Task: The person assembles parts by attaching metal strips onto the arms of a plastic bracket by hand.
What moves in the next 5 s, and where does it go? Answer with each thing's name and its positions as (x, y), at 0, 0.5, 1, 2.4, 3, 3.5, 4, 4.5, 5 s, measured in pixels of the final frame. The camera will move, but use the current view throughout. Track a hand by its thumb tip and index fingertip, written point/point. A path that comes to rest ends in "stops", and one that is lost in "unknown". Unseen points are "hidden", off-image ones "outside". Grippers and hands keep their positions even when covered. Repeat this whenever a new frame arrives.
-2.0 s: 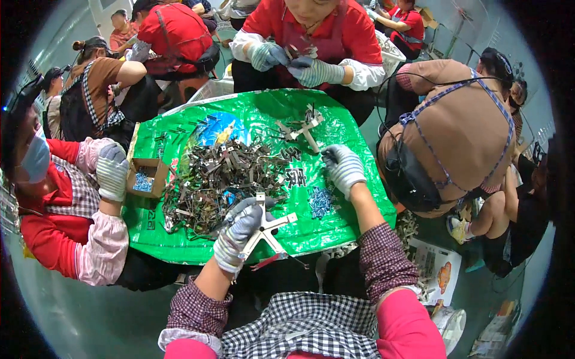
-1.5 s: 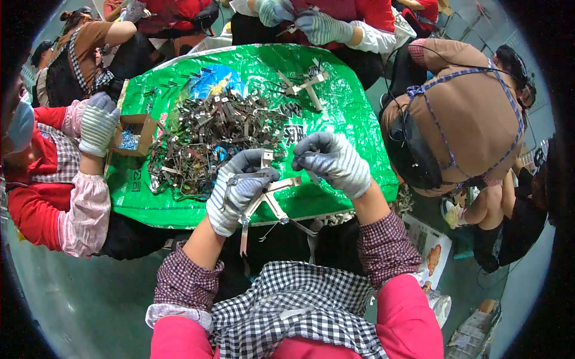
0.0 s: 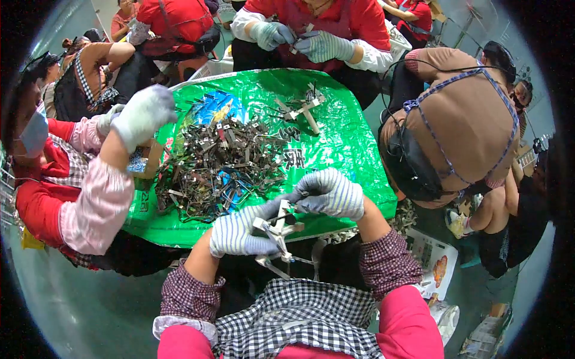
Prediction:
white star-shaped plastic bracket: (278, 232) (275, 238) (277, 238) (279, 242) (278, 245) (276, 239) (278, 239) (265, 224) (272, 227)
reddish metal strip: (296, 209) (299, 222) (304, 219) (305, 212) (305, 223) (298, 206) (295, 201) (281, 193) (283, 196)
left hand: (281, 248)/(294, 200) (288, 222)/(288, 214) (290, 217)/(293, 203) (286, 218)/(290, 203) (289, 227)/(295, 215) (283, 214)/(289, 206) (280, 210)/(286, 202) (261, 188)/(267, 183) (267, 194)/(272, 186)
right hand: (298, 211)/(294, 199) (296, 219)/(291, 204) (297, 212)/(292, 187) (297, 216)/(292, 200) (298, 224)/(294, 195) (291, 219)/(288, 186) (294, 213)/(290, 188) (309, 188)/(291, 172) (296, 200)/(292, 186)

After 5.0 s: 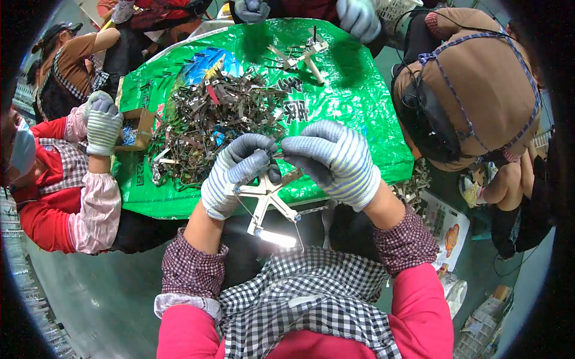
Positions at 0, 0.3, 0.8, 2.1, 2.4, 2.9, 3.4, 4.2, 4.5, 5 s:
white star-shaped plastic bracket: (269, 193) (269, 195) (270, 193) (268, 203) (270, 206) (279, 215) (272, 223) (271, 227) (272, 237) (271, 247)
reddish metal strip: (280, 155) (281, 152) (283, 146) (281, 180) (283, 182) (287, 193) (280, 196) (289, 175) (293, 191) (281, 234)
left hand: (261, 154)/(267, 144) (264, 158)/(271, 149) (271, 157)/(276, 149) (274, 178)/(282, 152) (274, 175)/(282, 155) (284, 188)/(289, 172) (280, 208)/(289, 182) (280, 201)/(285, 175) (278, 216)/(287, 190) (276, 225)/(283, 194)
right hand: (296, 160)/(289, 144) (300, 169)/(286, 146) (294, 167)/(289, 151) (291, 173)/(294, 165) (297, 182)/(295, 172) (297, 183)/(296, 181) (310, 194)/(304, 182) (293, 195)/(294, 187) (304, 212)/(299, 201) (289, 220)/(288, 217)

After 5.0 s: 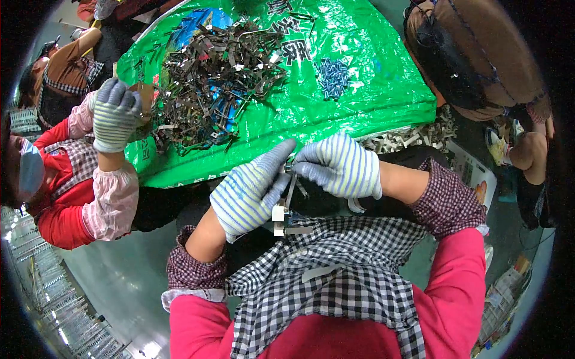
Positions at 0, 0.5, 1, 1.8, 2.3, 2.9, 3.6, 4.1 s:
white star-shaped plastic bracket: (281, 205) (280, 212) (258, 189) (274, 264) (237, 177) (301, 178) (222, 175) (198, 185)
reddish metal strip: (291, 188) (290, 198) (304, 225) (324, 268) (286, 176) (337, 210) (259, 180) (241, 186)
left hand: (284, 178)/(289, 142) (283, 187)/(291, 152) (253, 164)/(242, 117) (275, 264)/(278, 242) (224, 162)/(240, 129) (321, 179)/(328, 157) (218, 161)/(236, 134) (198, 179)/(210, 144)
right hand: (299, 172)/(299, 169) (295, 178)/(292, 182) (322, 134)/(314, 134) (286, 268)/(282, 250) (367, 97)/(353, 92) (315, 83)/(312, 72) (212, 14)/(222, 9) (209, 15)/(213, 8)

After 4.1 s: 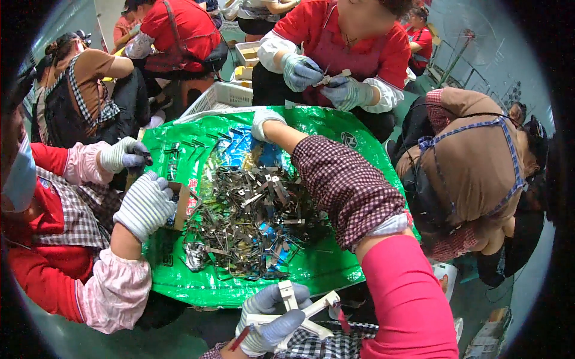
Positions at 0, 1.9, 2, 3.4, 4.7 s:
white star-shaped plastic bracket: (295, 319) (337, 286) (337, 285) (340, 296) (336, 296)
reddish metal strip: (342, 319) (356, 279) (358, 279) hidden (364, 285)
grey metal strip: hidden (366, 264) (366, 263) (361, 280) (349, 270)
left hand: (302, 315)/(299, 286) (350, 281)/(343, 254) (350, 282)/(343, 255) (353, 277)/(348, 261) (338, 272)/(338, 259)
right hand: (255, 130)/(258, 122) (359, 262)/(355, 255) (359, 262)/(355, 255) (358, 273)/(355, 261) (383, 229)/(372, 215)

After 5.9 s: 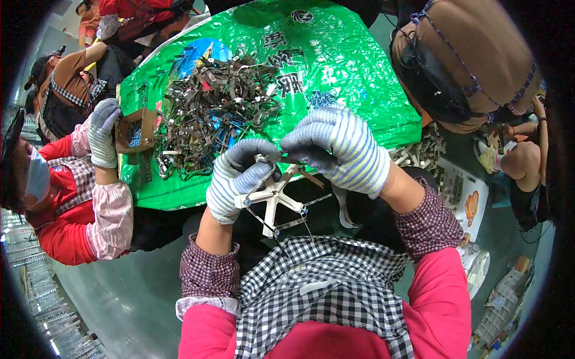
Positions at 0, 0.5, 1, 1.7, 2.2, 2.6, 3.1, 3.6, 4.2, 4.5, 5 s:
white star-shaped plastic bracket: (275, 192) (276, 191) (273, 191) (276, 199) (275, 202) (276, 209) (273, 212) (282, 220) (281, 216) (286, 217) (291, 219)
grey metal strip: (287, 161) (281, 158) (276, 155) (275, 162) (280, 154) (286, 157) (279, 154) (292, 192) (289, 175) (293, 175) (299, 178)
left hand: (267, 168)/(269, 150) (268, 166)/(270, 151) (266, 164)/(265, 149) (270, 168)/(272, 138) (273, 178)/(274, 161) (280, 186)/(276, 164) (273, 187)/(278, 163) (284, 199)/(291, 177) (286, 200)/(292, 179) (290, 227)/(294, 184) (294, 209)/(297, 189)
right hand: (298, 159)/(292, 145) (294, 160)/(289, 143) (294, 160)/(286, 143) (294, 166)/(294, 154) (299, 173)/(287, 161) (289, 172)/(285, 170) (298, 176)/(297, 165) (304, 193)/(305, 182) (305, 187)/(306, 178) (307, 191)/(306, 181) (309, 195)/(295, 184)

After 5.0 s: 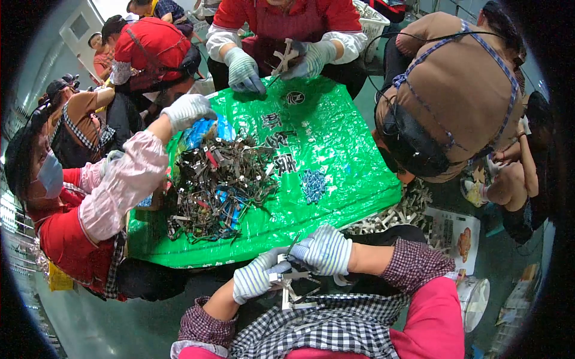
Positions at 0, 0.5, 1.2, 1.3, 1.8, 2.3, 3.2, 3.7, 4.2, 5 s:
white star-shaped plastic bracket: (287, 278) (288, 284) (287, 283) (283, 281) (277, 247) (304, 96) stops
grey metal strip: (294, 244) (296, 251) (301, 261) (283, 232) (279, 191) hidden hidden hidden hidden hidden
left hand: (290, 270)/(292, 253) (289, 266)/(290, 246) (291, 264)/(293, 238) (279, 265)/(281, 232) (244, 238)/(244, 205) (278, 243)/(269, 211) (300, 261)/(302, 241) (252, 232)/(258, 214) (262, 233)/(264, 222) (275, 236)/(278, 225)
right hand: (303, 258)/(290, 249) (295, 260)/(291, 257) (337, 248)/(333, 247) (350, 236)/(344, 234) (281, 268)/(277, 247) (307, 120)/(320, 117) (405, 210)/(403, 208) (403, 248)/(405, 244) (355, 252)/(355, 250) (367, 262)/(370, 260)

